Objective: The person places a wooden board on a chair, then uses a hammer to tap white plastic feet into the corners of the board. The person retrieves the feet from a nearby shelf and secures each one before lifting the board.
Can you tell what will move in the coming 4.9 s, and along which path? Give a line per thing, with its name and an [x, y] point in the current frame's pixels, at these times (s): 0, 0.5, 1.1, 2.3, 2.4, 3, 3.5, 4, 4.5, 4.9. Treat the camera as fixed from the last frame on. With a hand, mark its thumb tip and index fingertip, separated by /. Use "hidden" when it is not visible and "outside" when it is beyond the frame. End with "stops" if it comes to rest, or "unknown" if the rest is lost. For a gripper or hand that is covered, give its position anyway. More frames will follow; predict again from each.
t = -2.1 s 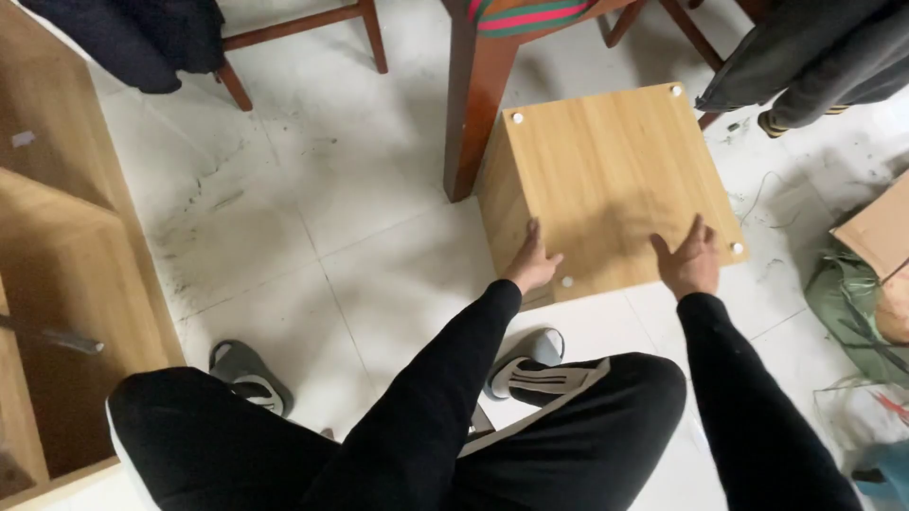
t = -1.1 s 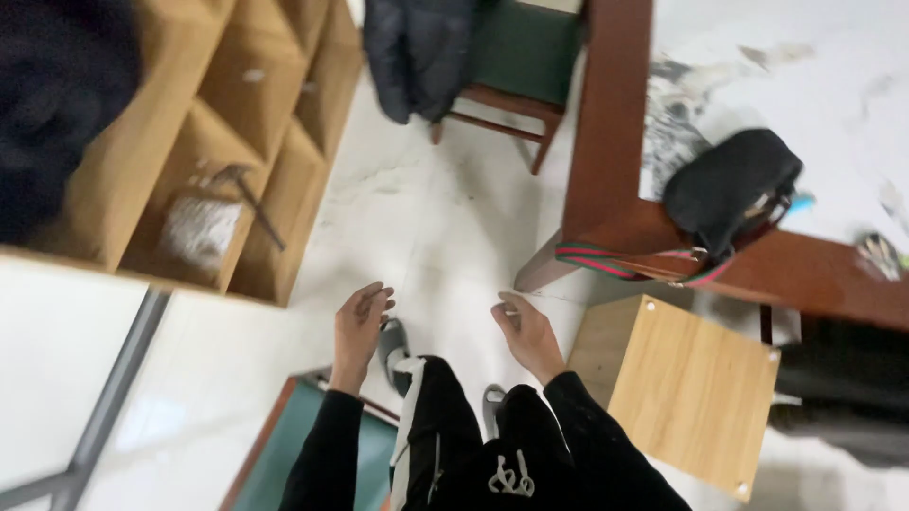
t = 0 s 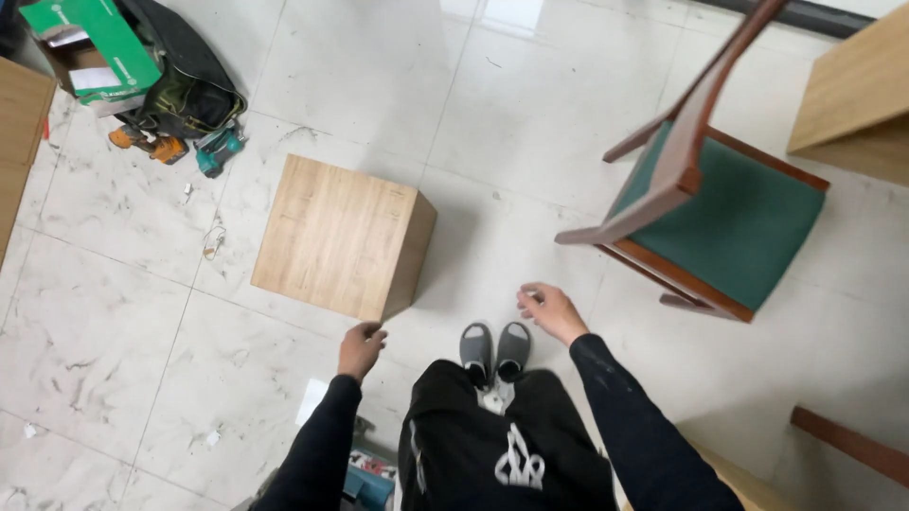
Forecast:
plain wooden cube cabinet: [344, 238] [342, 237] [404, 285] [690, 372] [711, 377] [834, 354] outside outside outside outside
wooden chair with green seat: [717, 216] [717, 216] [717, 216] [717, 216] [717, 216] [717, 216] [717, 216] [758, 289] [785, 249] [879, 259]
left hand: [384, 332]/[378, 323] [265, 273]/[246, 279] [331, 307]/[314, 299] [629, 386]/[623, 380] [649, 397]/[648, 397] [796, 389]/[787, 404] [880, 282]/[861, 281] outside outside outside
right hand: [519, 294]/[523, 289] [403, 196]/[423, 176] [471, 269]/[495, 247] [679, 447]/[706, 475] [711, 452]/[742, 478] [898, 436]/outside outside/[901, 381] [771, 291]/[746, 291] [786, 241]/[753, 253] [824, 284]/[796, 290]

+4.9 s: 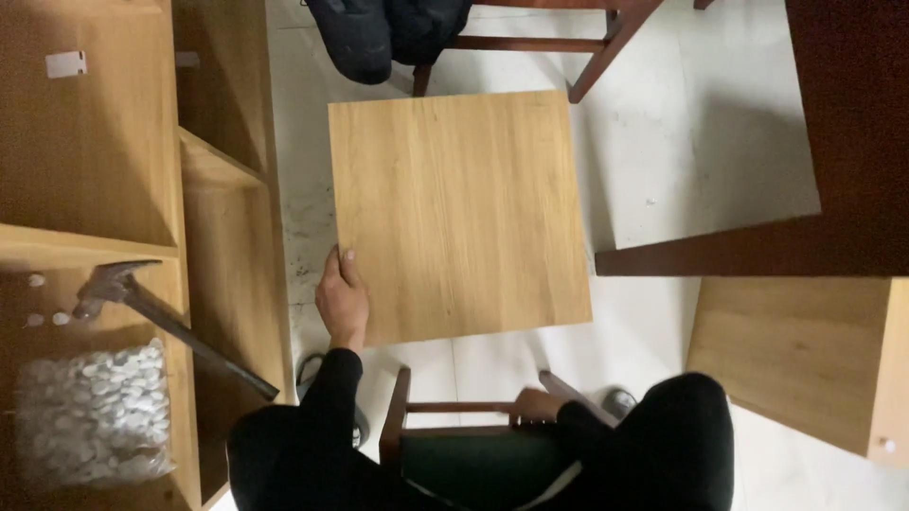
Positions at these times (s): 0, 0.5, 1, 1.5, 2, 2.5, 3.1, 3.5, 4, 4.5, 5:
plain wooden cube cabinet: [459, 216] [463, 216] [462, 216] [457, 202] [462, 199] [462, 205] [462, 204] [460, 198] stops
wooden chair with green seat: [469, 451] [495, 458] stops
metal claw hammer: [173, 326] [173, 326] [173, 326] [173, 326] [173, 326] [173, 326] [173, 326] [173, 326] [173, 326] [183, 300] [84, 310]
left hand: [348, 253]/[345, 245] [370, 316]/[351, 308] [369, 322]/[358, 333] [360, 305]/[355, 333] [366, 306]/[352, 311] [371, 317]/[353, 313] [375, 307]/[343, 303] [378, 286]/[350, 289] [310, 311]/[291, 286] [299, 326]/[278, 308] [323, 290]/[292, 270]
right hand: [492, 408]/[512, 429] [550, 318]/[574, 298] [561, 309]/[572, 310] [561, 293]/[576, 296] [565, 286]/[582, 291] [551, 300]/[581, 300] [566, 281]/[595, 275] [575, 232]/[584, 243] [556, 234]/[575, 227] stops

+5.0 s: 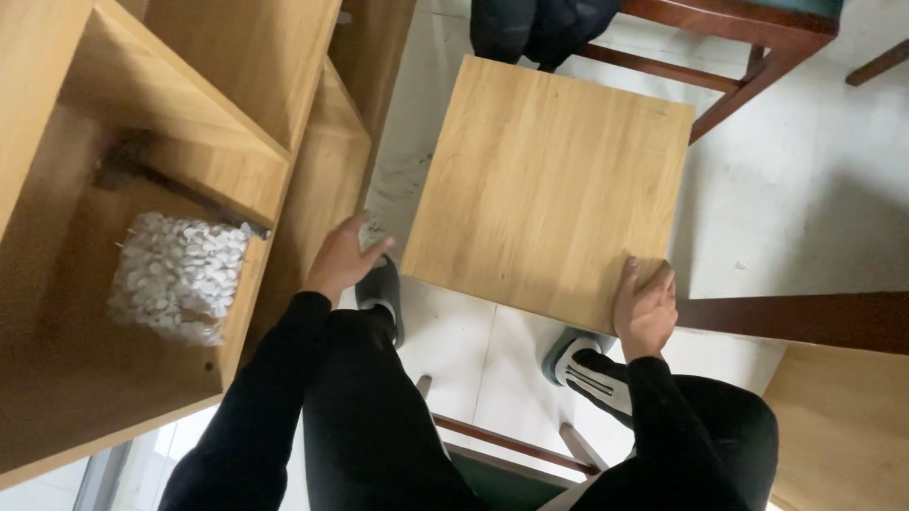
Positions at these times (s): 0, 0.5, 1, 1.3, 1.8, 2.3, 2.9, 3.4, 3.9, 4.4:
plain wooden cube cabinet: [551, 193] [596, 202] [616, 202] [610, 204] [574, 211] [446, 220] [474, 222] [511, 225] [568, 220] [529, 210]
left hand: [392, 242]/[371, 217] [493, 253]/[461, 262] [444, 191]/[425, 201] [466, 198]/[447, 232] [422, 212]/[418, 239] [337, 234]/[316, 261] [381, 229]/[350, 254] [423, 230]/[387, 256] [435, 182]/[415, 199] [405, 193]/[384, 213]
right hand: [636, 259]/[657, 268] [677, 272]/[693, 285] [731, 237]/[773, 250] [721, 244]/[765, 256] [699, 246]/[728, 252] [579, 253]/[573, 236] [581, 271]/[587, 279] [622, 264]/[633, 295] [713, 278]/[706, 298] [665, 252]/[669, 263]

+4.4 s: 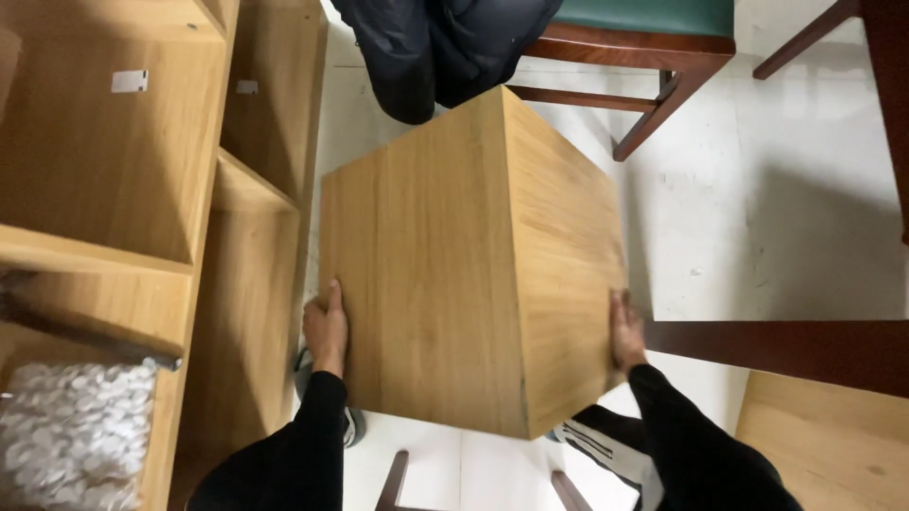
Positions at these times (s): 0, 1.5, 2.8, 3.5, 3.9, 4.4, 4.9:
metal claw hammer: [82, 335] [82, 335] [82, 335] [127, 308] [376, 292] [551, 286] [670, 205]
left hand: [332, 277]/[318, 297] [359, 334]/[325, 341] [90, 406]/[84, 399] [68, 423]/[59, 418] outside [28, 316]/[34, 321] [445, 241]/[434, 220]
right hand: [614, 286]/[622, 291] [601, 342]/[581, 360] [353, 368]/[361, 335] [170, 321]/[186, 310] [404, 328]/[436, 340] [554, 307]/[567, 344] [645, 206]/[636, 231]

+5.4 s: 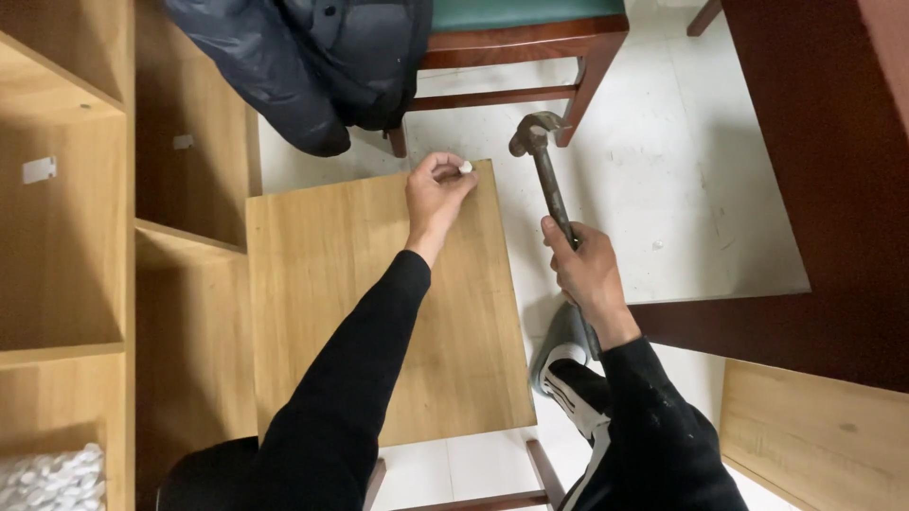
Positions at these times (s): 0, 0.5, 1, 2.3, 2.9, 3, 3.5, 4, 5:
metal claw hammer: [558, 213] [550, 196] [540, 203] [524, 197] [515, 208] [518, 196] [518, 206] [517, 210] [530, 209]
left hand: [475, 179]/[462, 162] [491, 171]/[484, 155] [494, 168]/[483, 156] [493, 166]/[478, 159] [491, 170]/[478, 162] [494, 170]/[480, 163] [494, 172]/[480, 162] [494, 173]/[467, 153] [419, 232]/[393, 213]
right hand: [546, 221]/[548, 246] [540, 205]/[535, 230] [534, 211]/[530, 235] [535, 224]/[539, 190] [517, 234]/[524, 197] [532, 229]/[537, 191] [523, 232]/[532, 202] [526, 233]/[532, 200] [540, 236]/[550, 192]

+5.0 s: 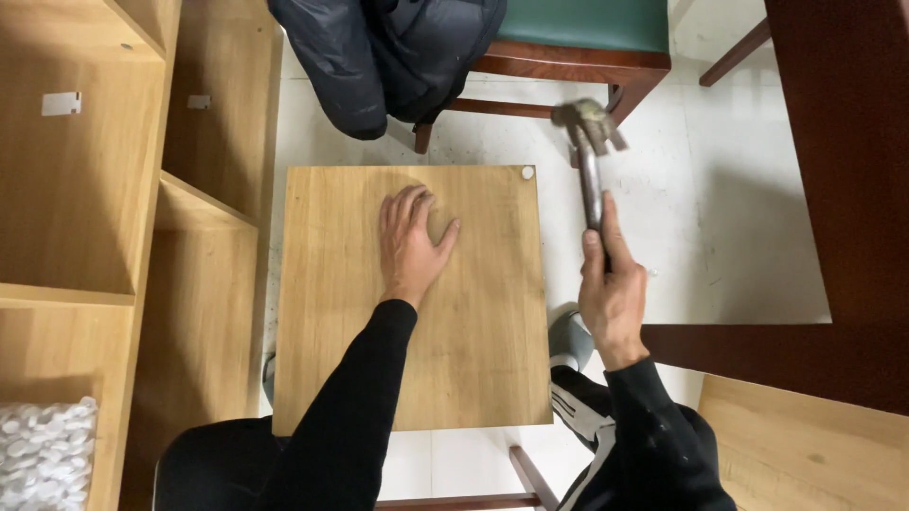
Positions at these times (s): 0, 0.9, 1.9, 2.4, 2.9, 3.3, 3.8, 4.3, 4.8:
metal claw hammer: [594, 210] [592, 221] [492, 359] [496, 379] [494, 377] [502, 371] [487, 345] [468, 301] [466, 300]
white plastic nail-on foot: hidden hidden hidden hidden hidden [37, 509] [282, 275] [310, 188] [308, 189]
left hand: [458, 221]/[434, 200] [426, 257]/[404, 229] [146, 412]/[125, 408] [36, 479]/[19, 473] outside/[38, 496] [25, 464]/[14, 467] [274, 240]/[275, 245] [316, 189]/[310, 176] [313, 192]/[306, 177]
right hand: [590, 238]/[604, 199] [587, 242]/[603, 204] [486, 371]/[483, 362] [486, 388]/[477, 378] [481, 387]/[476, 377] [484, 378]/[484, 373] [466, 322]/[468, 329] [444, 280]/[448, 283] [443, 281]/[447, 284]

